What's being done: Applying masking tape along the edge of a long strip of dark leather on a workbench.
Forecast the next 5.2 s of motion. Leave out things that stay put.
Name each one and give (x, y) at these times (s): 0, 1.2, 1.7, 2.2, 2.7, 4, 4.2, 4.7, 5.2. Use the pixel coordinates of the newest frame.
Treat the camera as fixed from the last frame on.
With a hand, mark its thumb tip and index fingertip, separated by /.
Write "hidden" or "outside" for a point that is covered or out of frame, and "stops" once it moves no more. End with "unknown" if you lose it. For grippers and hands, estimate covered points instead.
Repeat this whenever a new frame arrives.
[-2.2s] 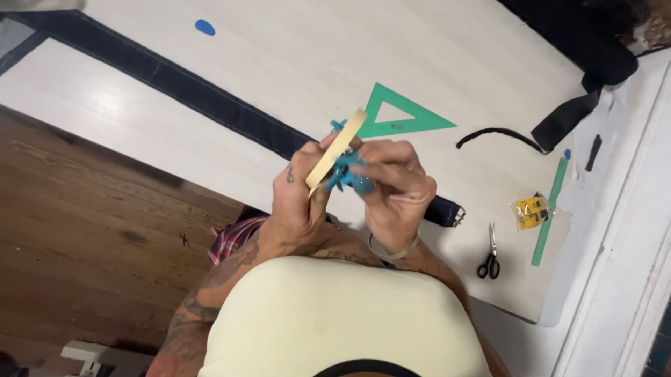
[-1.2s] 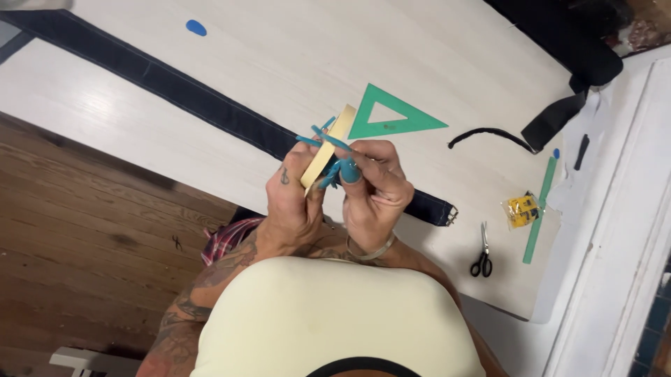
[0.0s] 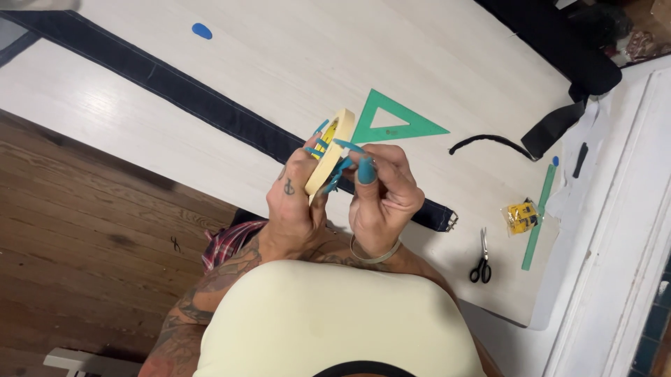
roll of cream masking tape: (329, 152) (326, 148) (319, 145) (308, 143) (309, 143) (323, 153) (329, 154) (318, 153) (316, 152)
left hand: (329, 192)/(328, 173) (304, 169)/(318, 175) (303, 166)/(311, 173) (305, 168)/(307, 168) (308, 181)/(309, 169) (324, 192)/(321, 173) (324, 195)/(323, 176) (320, 190)/(316, 176) (319, 187)/(315, 171)
right hand: (362, 168)/(355, 157) (368, 157)/(368, 121) (353, 155)/(356, 121) (343, 147)/(343, 125) (354, 141)/(349, 124) (380, 143)/(383, 110) (357, 157)/(356, 128) (352, 151)/(350, 136) (358, 143)/(354, 132)

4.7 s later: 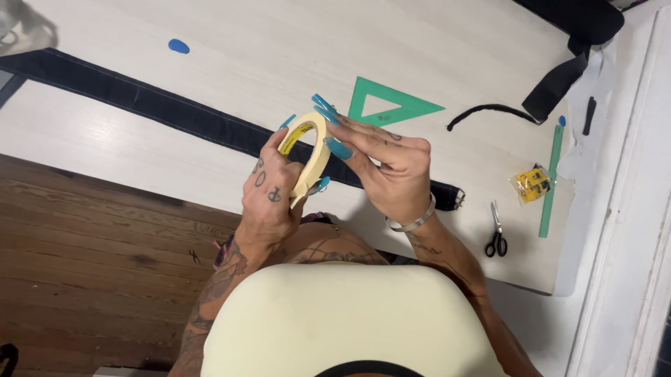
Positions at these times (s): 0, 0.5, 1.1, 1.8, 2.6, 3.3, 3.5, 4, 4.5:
roll of cream masking tape: (304, 152) (302, 151) (298, 152) (295, 147) (302, 152) (303, 150) (307, 155) (315, 166) (304, 144)
left hand: (312, 189)/(307, 175) (310, 186)/(305, 170) (307, 189)/(302, 173) (312, 182)/(301, 168) (318, 189)/(308, 171) (317, 185)/(309, 171) (315, 191)/(309, 176) (311, 195)/(308, 184) (242, 139)/(281, 165)
right hand: (337, 145)/(333, 131) (343, 137)/(337, 126) (337, 142)/(333, 130) (355, 143)/(343, 129) (328, 138)/(350, 153) (330, 143)/(338, 148) (375, 107)/(370, 120) (379, 99)/(370, 109) (408, 119)/(343, 115)

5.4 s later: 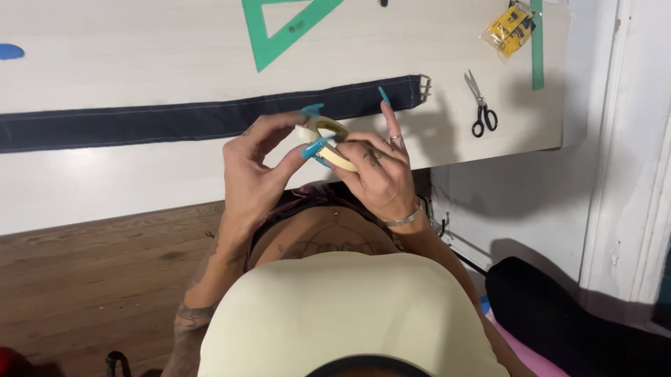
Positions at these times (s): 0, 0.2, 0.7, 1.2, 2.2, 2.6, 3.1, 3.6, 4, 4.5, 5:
roll of cream masking tape: (329, 145) (355, 158) (408, 169) (439, 144) (456, 56) (452, 67) (451, 65) (449, 66) (448, 67) (454, 61) (463, 102)
left hand: (322, 150)/(307, 119) (325, 147)/(323, 137) (369, 173)/(366, 172) (345, 147)/(344, 145) (360, 72)/(355, 81) (345, 79)/(342, 78) (334, 92)/(332, 96) (332, 92)/(331, 95) (334, 92)/(332, 95) (340, 84)/(337, 86) (358, 110)/(350, 119)
right hand: (324, 155)/(337, 151) (345, 171)/(354, 165) (398, 198)/(404, 179) (427, 154)/(430, 131) (434, 59)/(435, 60) (424, 73)/(431, 66) (418, 72)/(427, 66) (416, 70)/(425, 66) (414, 73)/(424, 69) (430, 74)/(426, 59) (446, 113)/(444, 111)

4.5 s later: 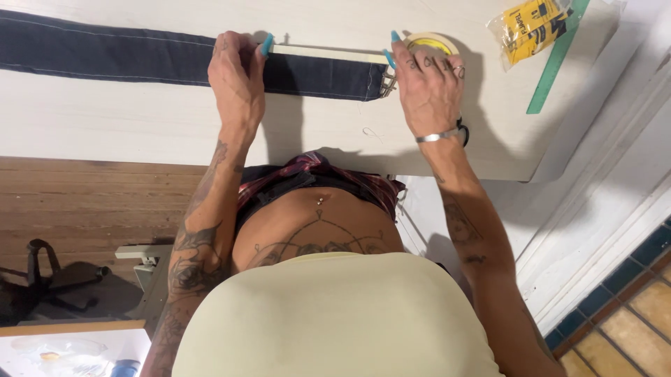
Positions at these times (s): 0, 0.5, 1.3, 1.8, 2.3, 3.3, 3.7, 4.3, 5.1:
roll of cream masking tape: (432, 54) (421, 120) (406, 105) (395, 135) (424, 85) (442, 81) (431, 73) (443, 55) (426, 70)
left hand: (259, 48)/(254, 50) (272, 98)/(260, 105) (258, 92)/(256, 97) (246, 102)/(240, 106) (212, 61)/(216, 64) (202, 57)/(199, 63) (196, 56)/(196, 58) (178, 45)/(177, 45) (191, 54)/(192, 56)
right hand: (398, 62)/(397, 39) (395, 126)/(395, 121) (380, 110)/(383, 109) (378, 137)/(373, 125) (393, 87)/(394, 76) (416, 84)/(410, 77) (401, 68)/(404, 64) (401, 51)/(403, 53) (379, 55)/(397, 59)

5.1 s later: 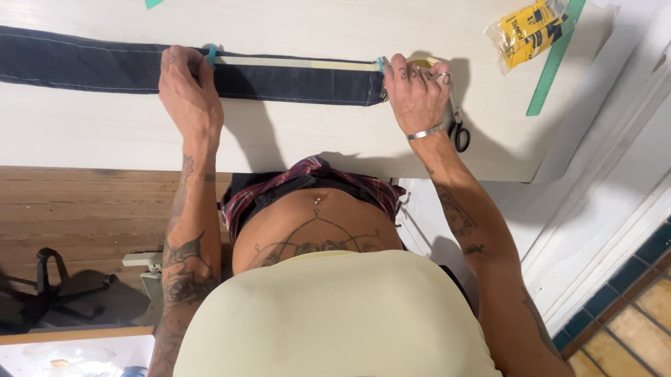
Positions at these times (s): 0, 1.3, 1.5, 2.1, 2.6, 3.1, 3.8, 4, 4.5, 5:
right hand: (380, 62)/(398, 66) (382, 62)/(396, 68) (381, 60)/(394, 67) (379, 59)/(393, 62) (379, 59)/(392, 62) (380, 61)/(392, 63) (379, 63)/(391, 65) (378, 65)/(390, 69) (381, 66)/(391, 76) (379, 65)/(390, 78)

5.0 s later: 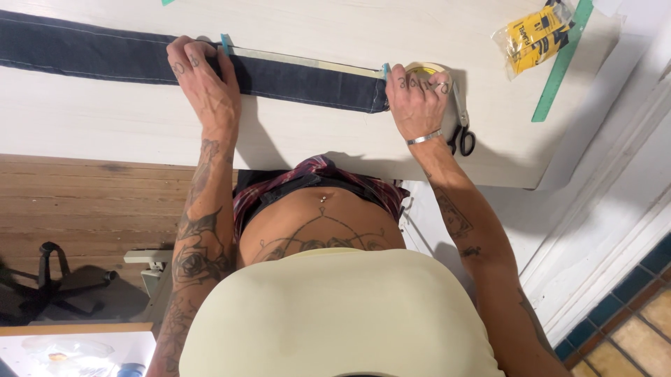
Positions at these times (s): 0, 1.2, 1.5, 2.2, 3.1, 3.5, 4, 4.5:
left hand: (216, 49)/(212, 53) (212, 45)/(151, 33) (225, 70)/(202, 39) (273, 88)/(257, 50) (272, 86)/(256, 51) (273, 86)/(259, 50) (299, 90)/(295, 60) (299, 87)/(299, 61)

